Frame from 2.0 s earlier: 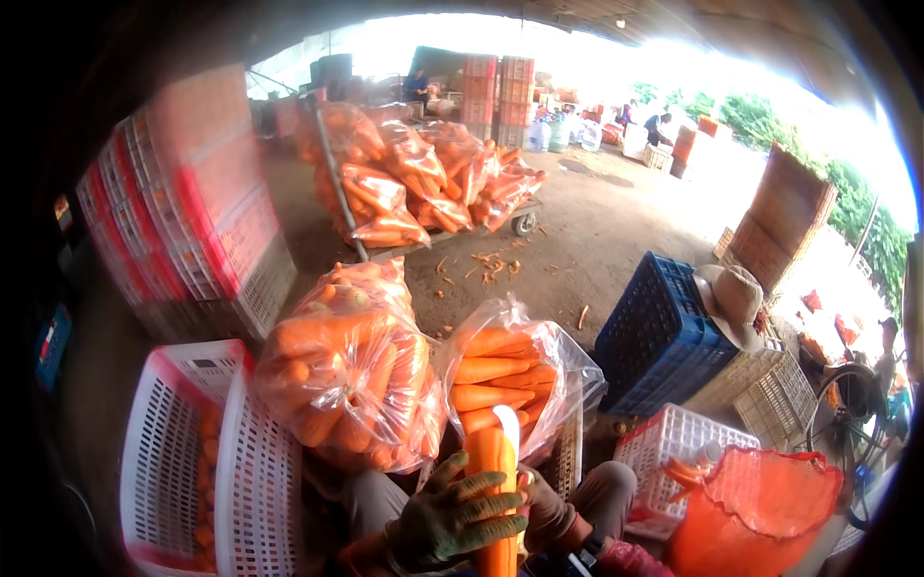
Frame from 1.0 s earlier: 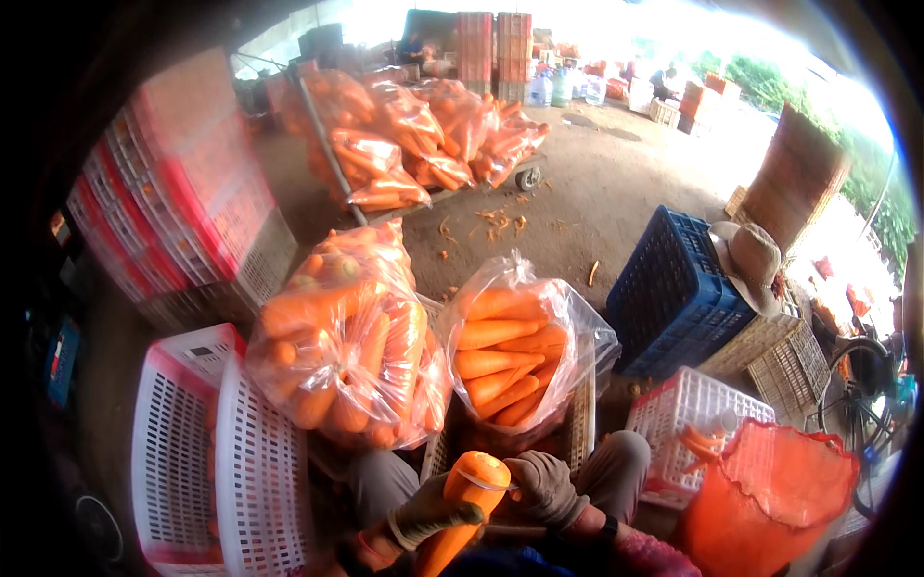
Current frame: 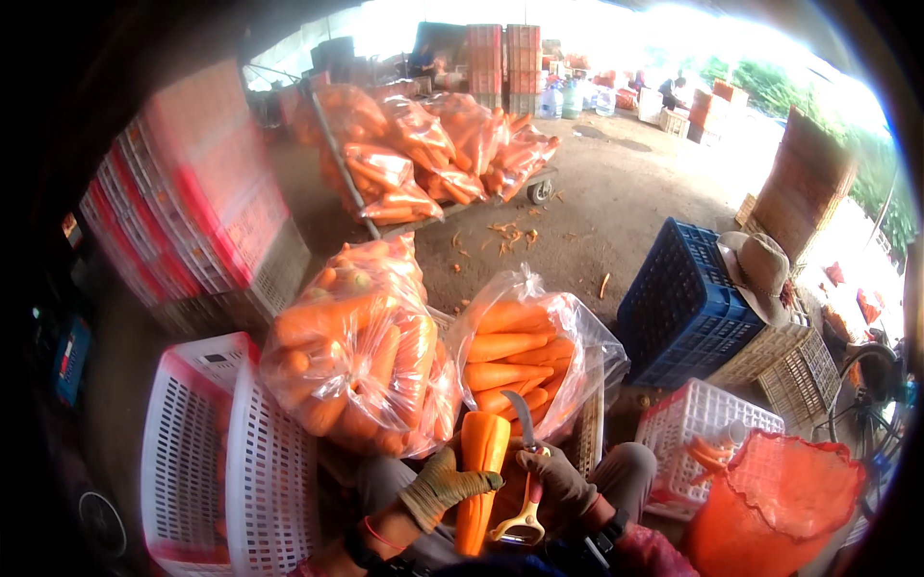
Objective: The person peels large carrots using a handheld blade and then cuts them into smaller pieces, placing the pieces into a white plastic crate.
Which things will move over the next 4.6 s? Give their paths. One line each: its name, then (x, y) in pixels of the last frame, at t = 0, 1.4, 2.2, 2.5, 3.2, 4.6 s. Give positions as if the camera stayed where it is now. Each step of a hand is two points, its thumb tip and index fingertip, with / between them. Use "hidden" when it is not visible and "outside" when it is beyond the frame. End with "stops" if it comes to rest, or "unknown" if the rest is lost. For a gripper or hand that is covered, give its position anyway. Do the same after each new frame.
large peeled carrot: (479, 476) (197, 500) (174, 535) (171, 527) hidden hidden
curved knife: (525, 427) (223, 470) (210, 519) (212, 505) (261, 449) (576, 416)
yellow Y-shaped peeler: (521, 522) hidden hidden hidden (310, 528) (529, 477)
left hand: (504, 479)/(499, 438) (230, 541)/(235, 524) (192, 561)/(202, 553) (196, 552)/(192, 532) (347, 555)/(336, 547) (510, 425)/(496, 414)
right hand: (520, 458)/(501, 450) (238, 476)/(221, 459) (217, 512)/(206, 502) (227, 504)/(215, 491) (275, 512)/(275, 489) (559, 450)/(560, 435)

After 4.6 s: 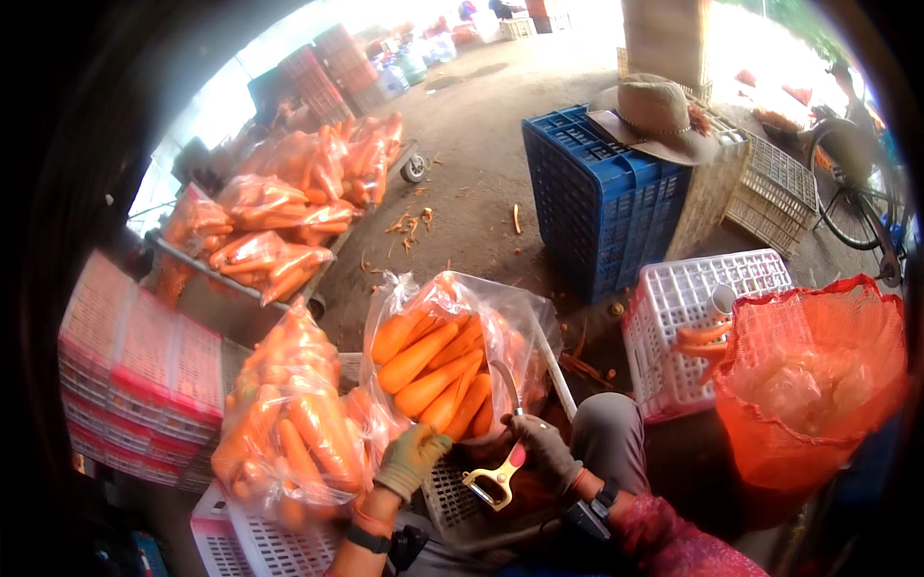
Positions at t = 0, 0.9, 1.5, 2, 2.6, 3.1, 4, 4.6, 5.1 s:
long thick carrot: hidden (423, 321) (439, 412) (438, 480) (455, 493) (446, 495) (463, 503) (440, 495) (454, 506)
curved knife: (513, 395) (509, 395) (523, 386) (455, 384) (412, 402) (395, 444) (427, 274) (427, 287) (428, 322)
yellow Y-shaped peeler: (495, 480) (499, 471) (501, 470) (460, 495) (449, 505) (446, 540) (429, 371) (429, 383) (439, 399)
left hand: (448, 441)/(436, 433) (415, 344)/(393, 330) (443, 437)/(440, 422) (415, 491)/(448, 475) (436, 512)/(454, 500) (417, 500)/(444, 480) (425, 505)/(449, 490) (408, 499)/(422, 483) (420, 507)/(458, 498)
right hand: (511, 441)/(508, 421) (515, 424)/(501, 425) (514, 424)/(509, 418) (452, 448)/(458, 417) (426, 450)/(428, 426) (417, 491)/(410, 456) (426, 322)/(430, 314) (421, 336)/(427, 325) (435, 351)/(440, 349)

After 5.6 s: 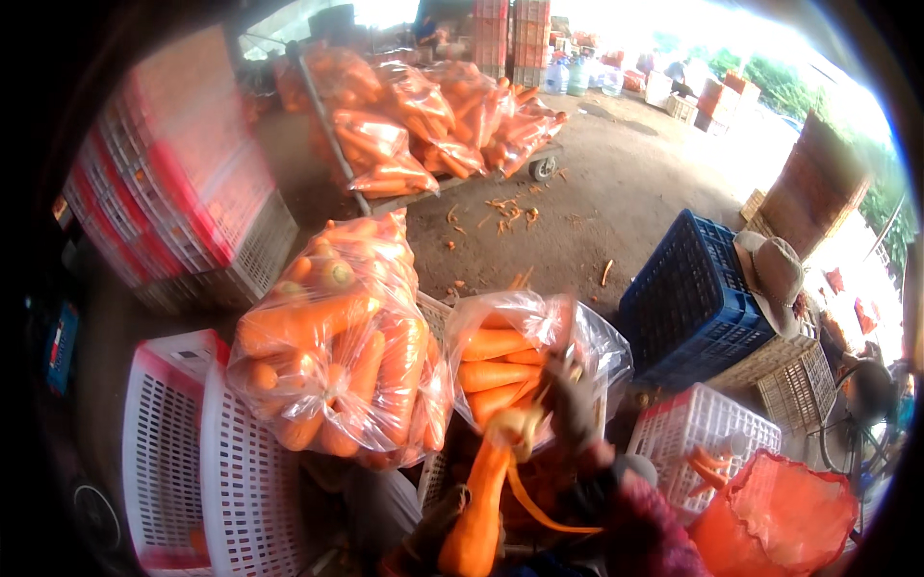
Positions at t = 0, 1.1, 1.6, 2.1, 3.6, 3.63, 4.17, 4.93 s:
long thick carrot: (482, 505) (468, 478) (454, 475) (445, 479) (458, 512) (453, 509) (461, 487) (478, 507)
curved knife: (564, 332) (532, 356) (493, 392) (514, 390) (580, 321) (581, 322) (534, 364) (590, 315)
yellow Y-shaped peeler: (523, 423) (501, 460) (491, 510) (496, 510) (533, 401) (531, 406) (494, 478) (537, 391)
left hand: (445, 484)/(487, 491) (446, 465)/(473, 467) (438, 470)/(460, 459) (409, 464)/(463, 466) (442, 525)/(458, 511) (435, 516)/(460, 509) (439, 474)/(480, 477) (459, 498)/(490, 506)
right hand: (550, 374)/(552, 362) (506, 417)/(516, 394) (486, 441)/(486, 428) (500, 436)/(501, 423) (550, 353)/(553, 356) (551, 357)/(553, 360) (509, 413)/(510, 404) (564, 345)/(561, 353)

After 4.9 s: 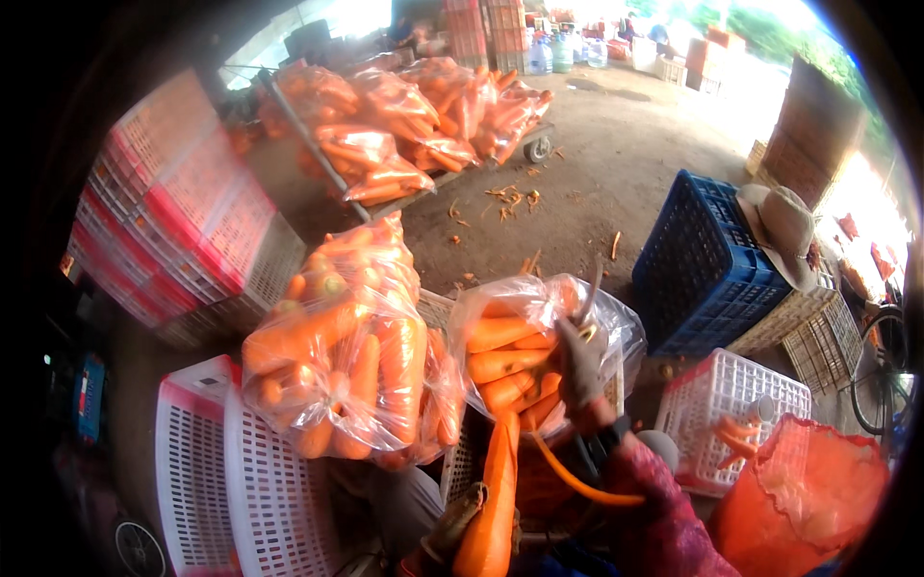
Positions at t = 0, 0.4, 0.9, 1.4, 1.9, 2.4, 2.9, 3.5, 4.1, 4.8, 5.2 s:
long thick carrot: (494, 498) (476, 465) (467, 473) (487, 481) (483, 470) (464, 483) (470, 528) (479, 570) (443, 520) (469, 527) (458, 521)
curved knife: (592, 291) (527, 391) (578, 322) (626, 295) (559, 385) (590, 392) (507, 499) (499, 492) (509, 445) (538, 416) (515, 516)
yellow Y-shaped peeler: (546, 375) (510, 515) (527, 428) (560, 345) (522, 500) (548, 481) (553, 521) (538, 513) (526, 541) (540, 515) (561, 537)
left hand: (473, 490)/(507, 496) (451, 455)/(492, 458) (437, 457)/(480, 457) (462, 460)/(508, 461) (461, 450)/(495, 452) (477, 482)/(482, 471) (506, 539)/(502, 508) outside (484, 543)/(463, 499) (455, 545)/(496, 498) (488, 542)/(485, 490)
right hand: (568, 325)/(567, 333) (506, 449)/(509, 434) (554, 369)/(549, 379) (597, 311)/(592, 331) (538, 435)/(543, 417) (558, 430)/(561, 416) (521, 528)/(533, 500) (521, 522)/(533, 506) (509, 499)/(493, 490) (530, 478)/(523, 449) (536, 529)/(529, 507)

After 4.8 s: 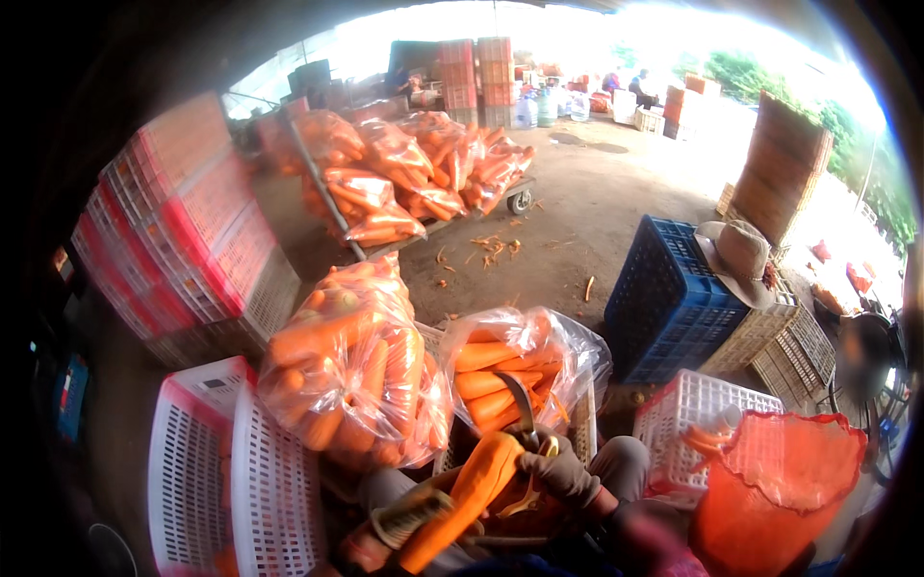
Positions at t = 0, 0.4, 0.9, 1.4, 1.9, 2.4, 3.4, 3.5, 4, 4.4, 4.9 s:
long thick carrot: (465, 498) (453, 499) (450, 505) (464, 523) (461, 524) (450, 498) (293, 534) (278, 538) (198, 543) (188, 567) (210, 563)
curved knife: (521, 407) (504, 495) (486, 492) (498, 496) (495, 485) (508, 416) (330, 506) (310, 505) (208, 510) (201, 502) (222, 503)
yellow Y-shaped peeler: (525, 495) (545, 514) (513, 508) (514, 506) (511, 500) (514, 514) (361, 512) (339, 511) (328, 535) (319, 555) outside
left hand: (454, 505)/(487, 478) (481, 516)/(477, 474) (479, 526)/(470, 485) (489, 535)/(486, 498) (484, 538)/(481, 500) (435, 477)/(470, 485) (327, 562)/(329, 544) (306, 567)/(307, 547) (219, 554)/(230, 549) (192, 554)/(184, 545) (171, 555)/(206, 525)
right hand: (517, 459)/(509, 437) (523, 508)/(516, 485) (503, 501)/(507, 487) (494, 514)/(503, 484) (510, 502)/(516, 495) (500, 473)/(489, 458) (345, 508)/(336, 495) (323, 509)/(311, 494) (225, 502)/(221, 490) (222, 505)/(217, 494) (277, 560)/(258, 535)

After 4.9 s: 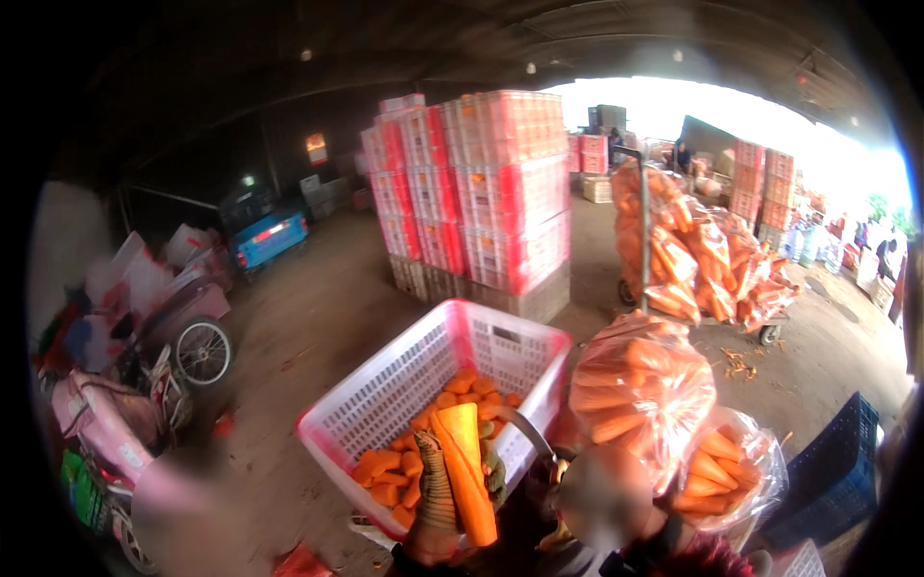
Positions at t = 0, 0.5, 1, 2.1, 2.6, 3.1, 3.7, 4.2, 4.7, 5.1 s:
long thick carrot: (465, 470) (624, 485) (645, 483) (642, 445) (670, 446) (671, 449) (663, 450) (637, 471) (661, 489) (668, 514)
curved knife: (528, 431) (650, 465) (656, 464) (645, 485) (671, 473) (676, 467) (656, 502) (657, 498) (673, 513) (675, 526)
yellow Y-shaped peeler: (556, 531) (612, 539) (657, 541) hidden hidden hidden hidden hidden hidden hidden
left hand: (423, 440)/(489, 439) (613, 458)/(634, 455) (643, 457)/(648, 449) (619, 411)/(648, 405) (669, 441)/(661, 408) (671, 449)/(667, 426) (646, 433)/(653, 408) (618, 433)/(638, 434) (671, 461)/(666, 452) (680, 474)/(677, 471)
right hand: (545, 501)/(537, 473) (640, 509)/(649, 496) (646, 510)/(655, 496) (642, 533)/(650, 516) (666, 501)/(684, 482) (671, 497)/(694, 488) (663, 517)/(675, 507) (663, 522)/(672, 520) (683, 541)/(687, 540) (690, 563)/(686, 545)

